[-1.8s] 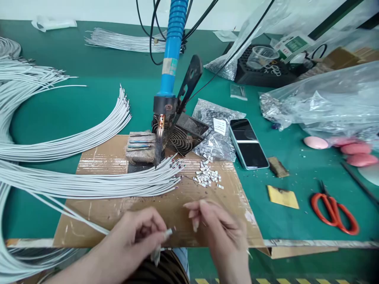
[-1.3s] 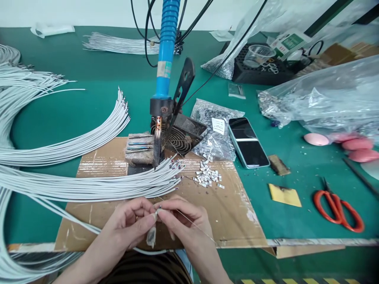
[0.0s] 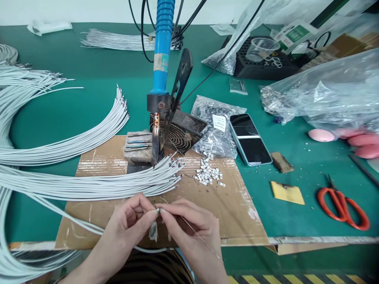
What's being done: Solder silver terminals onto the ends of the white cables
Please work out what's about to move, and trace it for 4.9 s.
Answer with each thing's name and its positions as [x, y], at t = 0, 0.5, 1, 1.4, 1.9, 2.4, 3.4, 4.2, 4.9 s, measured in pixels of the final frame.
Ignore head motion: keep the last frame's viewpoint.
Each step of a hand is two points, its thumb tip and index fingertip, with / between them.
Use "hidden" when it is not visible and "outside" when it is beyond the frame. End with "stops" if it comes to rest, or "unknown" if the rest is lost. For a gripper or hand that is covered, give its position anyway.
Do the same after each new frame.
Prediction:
white cable: [77, 220] [80, 229] [78, 230] [77, 227] [76, 224] [76, 226] [84, 226] [77, 227] [79, 224]
thin solder wire: [192, 229] [201, 235] [197, 225] [192, 222] [182, 231] [191, 229] [174, 211] [224, 219] [198, 218]
left hand: [158, 207]/[151, 222] [156, 209]/[156, 223] [149, 215]/[159, 221] [154, 205]/[154, 219] [156, 201]/[155, 207] [151, 206]/[154, 213] [161, 210]/[158, 219] [151, 195]/[147, 201] [151, 197]/[151, 205]
right hand: [160, 210]/[154, 205] [161, 211]/[153, 209] [163, 210]/[160, 216] [161, 206]/[158, 212] [162, 210]/[154, 210] [161, 208]/[154, 212] [166, 206]/[166, 225] [191, 188]/[191, 187] [162, 197]/[159, 198]

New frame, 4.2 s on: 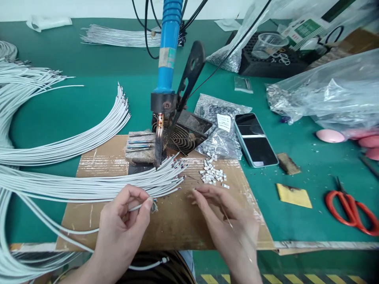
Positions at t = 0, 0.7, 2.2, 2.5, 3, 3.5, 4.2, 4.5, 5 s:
white cable: [77, 232] [79, 229] [81, 227] [79, 223] [83, 213] [83, 211] [84, 204] [83, 204] [80, 204]
thin solder wire: [230, 224] [204, 224] hidden [188, 209] [186, 208] [187, 207] [189, 200] stops
small silver terminal: hidden [163, 205] [162, 196] [158, 185] [157, 176] [158, 174] [159, 168] stops
left hand: [154, 198]/[150, 204] [154, 200]/[153, 208] [150, 196]/[151, 202] [147, 187]/[147, 193] [148, 178]/[151, 184] [150, 175]/[153, 180] [152, 169]/[151, 174] stops
right hand: [195, 191]/[195, 189] [166, 200]/[163, 202] [188, 193]/[176, 178] [180, 190]/[178, 207] [172, 187]/[172, 199] [171, 185]/[172, 195] [173, 180]/[175, 191] stops

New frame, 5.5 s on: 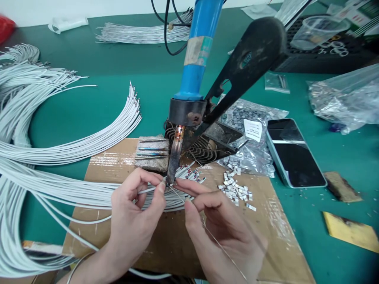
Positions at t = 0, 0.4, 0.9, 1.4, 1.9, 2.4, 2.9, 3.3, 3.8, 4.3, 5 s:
right hand: [185, 199]/[188, 214] [185, 201]/[188, 214] [184, 200]/[187, 213] [183, 200]/[187, 213] [183, 200]/[185, 211] [182, 199]/[184, 211] [182, 198]/[184, 210] [180, 199]/[183, 211] [181, 199]/[183, 210] [180, 199]/[183, 208] [179, 199]/[181, 207]

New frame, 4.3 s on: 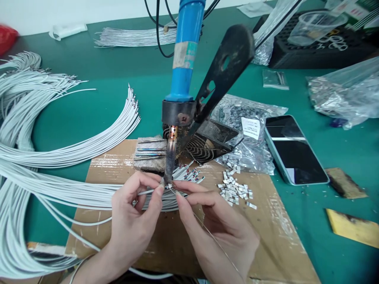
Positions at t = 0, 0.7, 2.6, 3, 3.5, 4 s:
white cable: [80, 223] [78, 223] [70, 249] hidden hidden hidden
thin solder wire: [207, 230] [206, 230] [278, 245] [252, 252] [220, 266] [223, 263]
left hand: [161, 184]/[162, 193] [160, 185]/[161, 193] [116, 270]/[115, 268] [174, 263]/[169, 272] [173, 250]/[168, 258] [169, 239]/[168, 254]
right hand: [178, 198]/[181, 207] [177, 198]/[178, 206] [296, 226]/[235, 218] [250, 231]/[214, 234] [168, 246]/[170, 251] [184, 234]/[177, 235]

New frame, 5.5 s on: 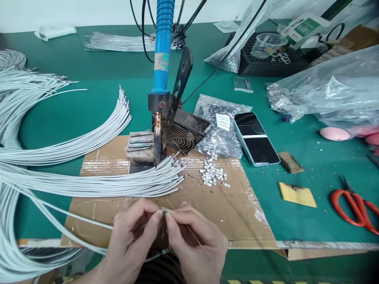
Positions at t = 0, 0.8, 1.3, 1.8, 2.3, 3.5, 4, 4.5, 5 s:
white cable: [80, 218] [85, 219] [82, 217] [81, 218] [82, 218] [82, 216] [86, 215] stops
thin solder wire: [191, 230] [177, 207] [260, 228] [259, 226] [203, 223] [221, 224] [204, 227] [204, 228] [203, 230]
small silver terminal: hidden hidden [206, 183] [191, 194] [168, 210] [192, 206] [167, 205] stops
left hand: [161, 210]/[161, 225] [166, 217]/[161, 223] [162, 205]/[156, 210] [163, 202]/[157, 209] [161, 203]/[158, 208] [161, 203]/[154, 208] [163, 205]/[159, 212] [163, 204]/[159, 211] [163, 200]/[158, 209]
right hand: [167, 214]/[162, 221] [173, 214]/[169, 230] [210, 182]/[210, 183] [215, 188]/[213, 188] [168, 203]/[169, 207] [193, 202]/[188, 200] [170, 200]/[166, 195] stops

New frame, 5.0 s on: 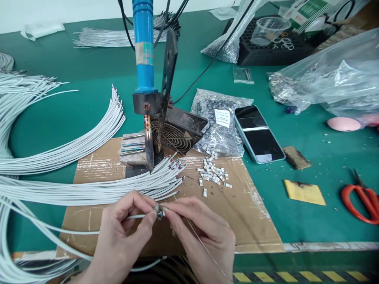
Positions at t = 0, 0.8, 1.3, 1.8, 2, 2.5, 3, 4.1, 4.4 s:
white cable: [74, 233] [71, 231] [70, 222] [71, 215] [71, 214] [70, 214] [68, 214] [68, 216] [67, 218]
thin solder wire: [203, 244] [190, 218] [183, 212] [185, 201] [186, 201] [186, 202] [185, 202] [188, 204] [188, 205]
small silver terminal: [162, 213] [156, 193] [152, 180] [153, 173] stops
left hand: [158, 209]/[153, 220] [150, 191]/[146, 199] [145, 179]/[144, 188] [147, 172]/[144, 179] stops
right hand: [167, 209]/[160, 205] [183, 195]/[178, 200] [166, 191]/[167, 206] [166, 181]/[170, 194] [166, 180]/[171, 193] [165, 181]/[170, 194] stops

